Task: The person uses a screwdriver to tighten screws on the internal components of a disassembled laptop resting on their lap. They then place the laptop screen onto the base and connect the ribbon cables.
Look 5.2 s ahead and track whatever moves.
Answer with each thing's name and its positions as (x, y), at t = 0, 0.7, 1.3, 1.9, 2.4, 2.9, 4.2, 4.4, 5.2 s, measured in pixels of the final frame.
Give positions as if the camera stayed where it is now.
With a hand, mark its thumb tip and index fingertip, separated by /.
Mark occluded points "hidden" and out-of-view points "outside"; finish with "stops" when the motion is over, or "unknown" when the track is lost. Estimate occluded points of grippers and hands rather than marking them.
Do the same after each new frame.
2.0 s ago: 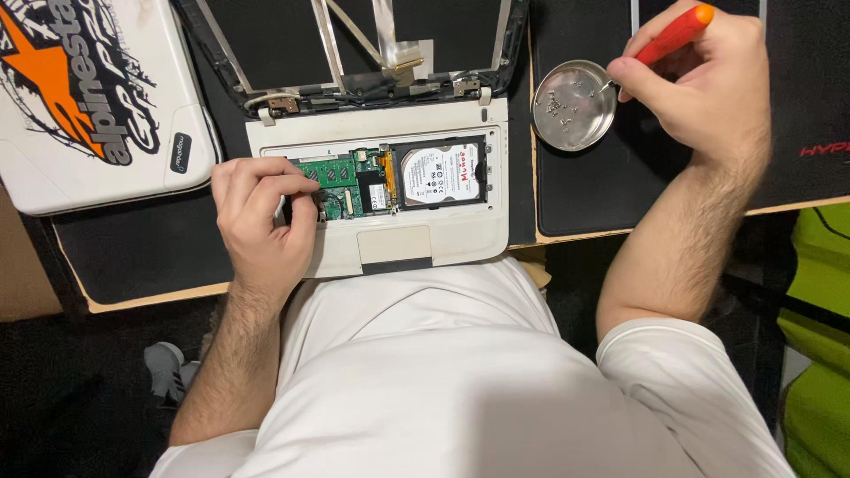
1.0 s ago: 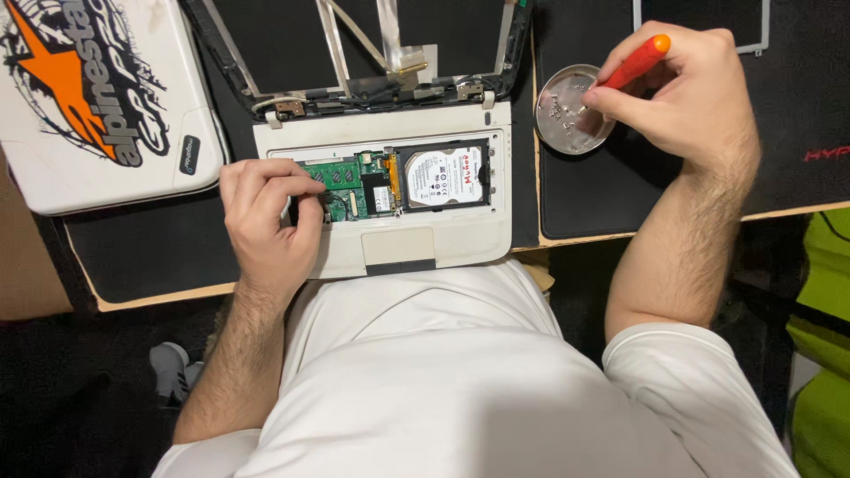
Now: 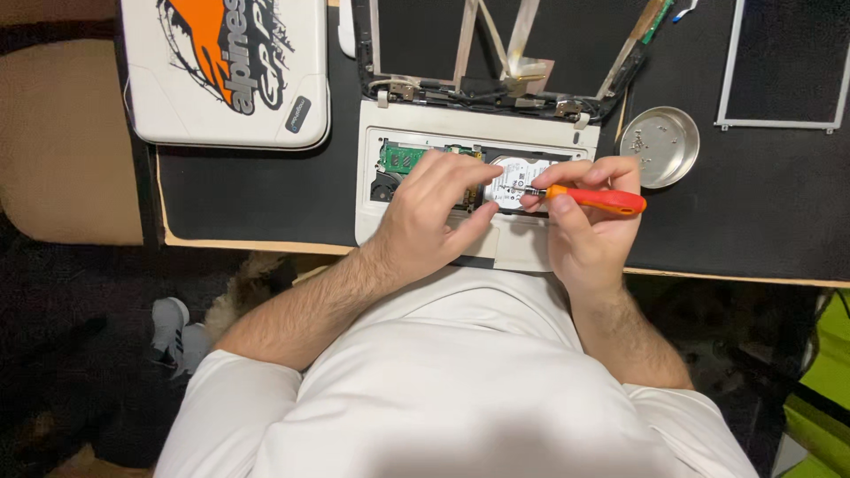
red and orange screwdriver: (580, 197) (572, 198) (569, 200) (569, 203) (567, 201) (568, 204) (611, 202) (644, 215) (613, 232)
left hand: (495, 200)/(502, 169) (493, 194)/(499, 189) (493, 195)/(496, 193) (490, 194)/(493, 192) (491, 194)/(492, 195) (491, 194)/(493, 194) (498, 207)/(495, 194) (517, 227)/(509, 220) (543, 245)/(545, 231)
right hand: (560, 195)/(595, 178) (546, 198)/(582, 183) (535, 193)/(574, 187) (541, 196)/(576, 189) (536, 195)/(572, 188) (534, 199)/(574, 186) (588, 199)/(623, 183) (622, 211)/(647, 201) (582, 220)/(604, 220)

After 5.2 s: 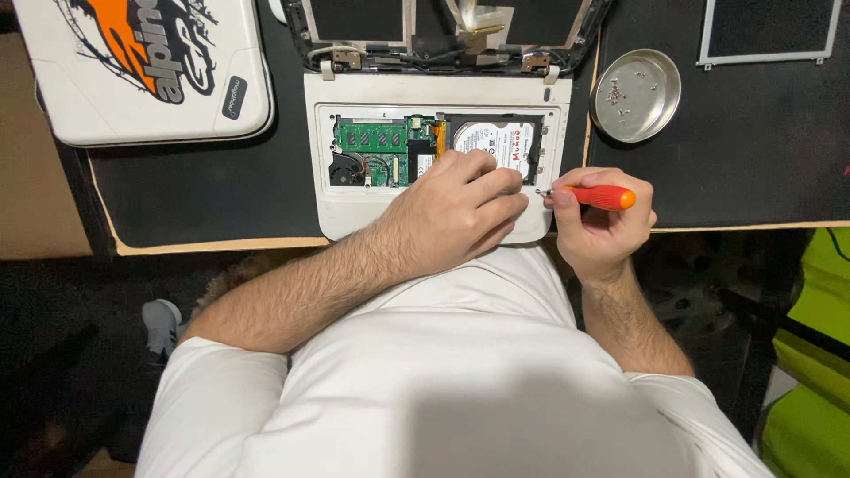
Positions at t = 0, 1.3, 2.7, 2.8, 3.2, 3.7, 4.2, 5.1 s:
red and orange screwdriver: (591, 195) (561, 192) (563, 197) (559, 195) (552, 193) (552, 196) (546, 195) (544, 193)
right hand: (557, 185)/(581, 183) (562, 198)/(614, 207) (579, 201)/(608, 194) (561, 197)/(619, 206) (556, 195)/(613, 201) (561, 196)/(597, 204) (554, 194)/(608, 210) (551, 200)/(600, 200)

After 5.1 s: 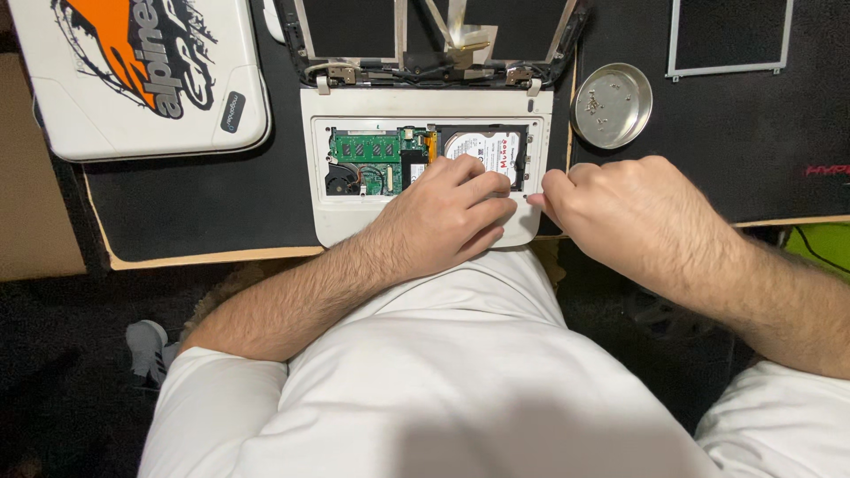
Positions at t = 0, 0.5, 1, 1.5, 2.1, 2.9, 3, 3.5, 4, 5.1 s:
red and orange screwdriver: (531, 198) (558, 212) (596, 179) (596, 115) (584, 118) (571, 117) (569, 119) (548, 115) stops
right hand: (538, 204)/(584, 203) (534, 223)/(539, 198) (577, 183)/(602, 159) (580, 105)/(602, 97) (561, 108)/(583, 100) (557, 127)/(573, 105) (574, 120)/(581, 110) (550, 100)/(605, 118) (574, 113)/(594, 99) (560, 97)/(611, 110)

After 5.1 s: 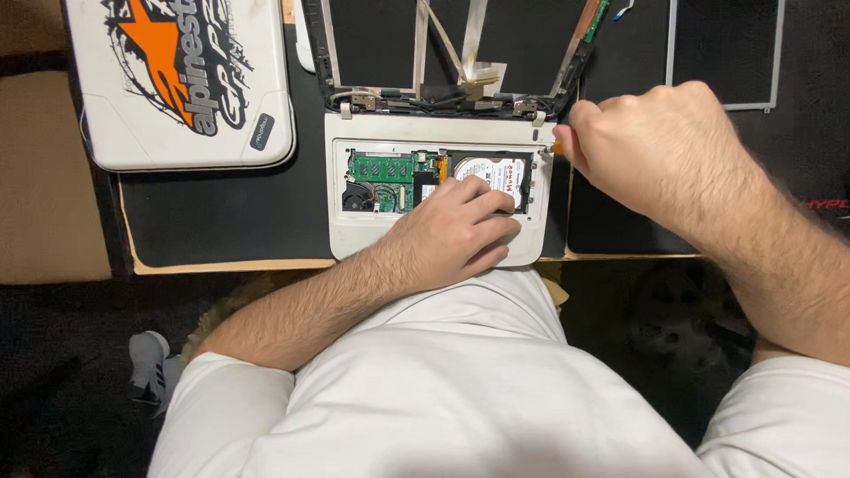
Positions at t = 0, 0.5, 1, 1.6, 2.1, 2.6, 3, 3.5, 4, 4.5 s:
red and orange screwdriver: (558, 147) (557, 150) (550, 150) (551, 149) (558, 148) (560, 150) hidden hidden hidden (696, 141)
right hand: (564, 129)/(611, 142) (561, 146)/(582, 135) (558, 150)/(589, 145) (557, 137)/(598, 144) (550, 147)/(593, 144) (556, 141)/(589, 132) (551, 147)/(593, 153) (552, 147)/(579, 142) (567, 144)/(580, 124) (697, 129)/(693, 133)

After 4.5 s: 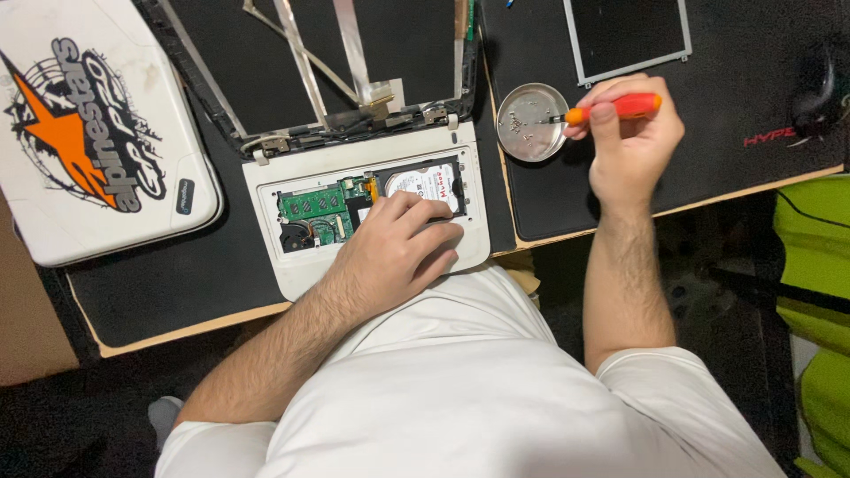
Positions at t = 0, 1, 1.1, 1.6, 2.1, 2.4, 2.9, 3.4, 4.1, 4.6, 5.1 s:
red and orange screwdriver: (607, 110) (606, 132) (599, 129) (571, 132) (579, 128) (600, 123) (480, 135) (340, 157) (333, 169) stops
left hand: (455, 250)/(456, 234) (456, 249)/(457, 235) (456, 249)/(456, 235) (456, 250)/(458, 233) (455, 251)/(456, 235) (454, 250)/(454, 236) (345, 238)/(331, 250) (293, 223)/(271, 219) (290, 231)/(289, 235) stops
right hand: (601, 100)/(604, 103) (604, 132)/(600, 124) (596, 126)/(610, 113) (545, 122)/(566, 124) (568, 119)/(583, 117) (609, 111)/(619, 105) (461, 139)/(487, 111) (322, 168)/(331, 131) (314, 178)/(332, 143) (307, 181)/(328, 149) (309, 174)/(327, 151)

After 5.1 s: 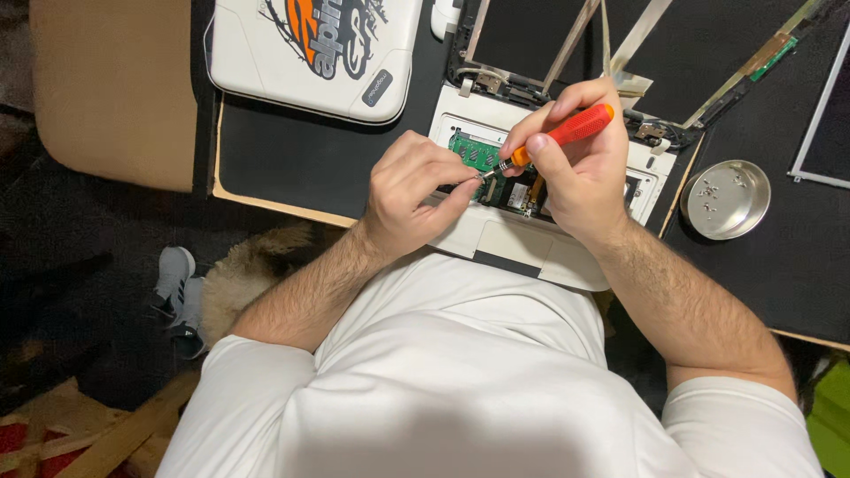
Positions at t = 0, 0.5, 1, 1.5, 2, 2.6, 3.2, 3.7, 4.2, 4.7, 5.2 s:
red and orange screwdriver: (552, 141) (553, 139) (551, 144) (547, 148) (548, 151) (580, 140) (593, 221) (579, 230) (581, 226) (588, 215) (494, 84)
left hand: (477, 174)/(470, 181) (477, 177)/(473, 178) (475, 173)/(468, 178) (476, 169)/(466, 178) (476, 171)/(469, 177) (489, 182)/(474, 168) (523, 231)/(509, 222) (519, 230)/(507, 223) (517, 231)/(507, 222) (513, 234)/(497, 228) (448, 168)/(433, 155)
right hand: (532, 132)/(559, 118) (529, 135)/(559, 119) (517, 142)/(557, 131) (512, 155)/(555, 134) (513, 155)/(555, 136) (543, 142)/(589, 121) (569, 218)/(594, 212) (554, 225)/(576, 221) (557, 222)/(579, 216) (562, 211)/(586, 206) (469, 95)/(493, 68)

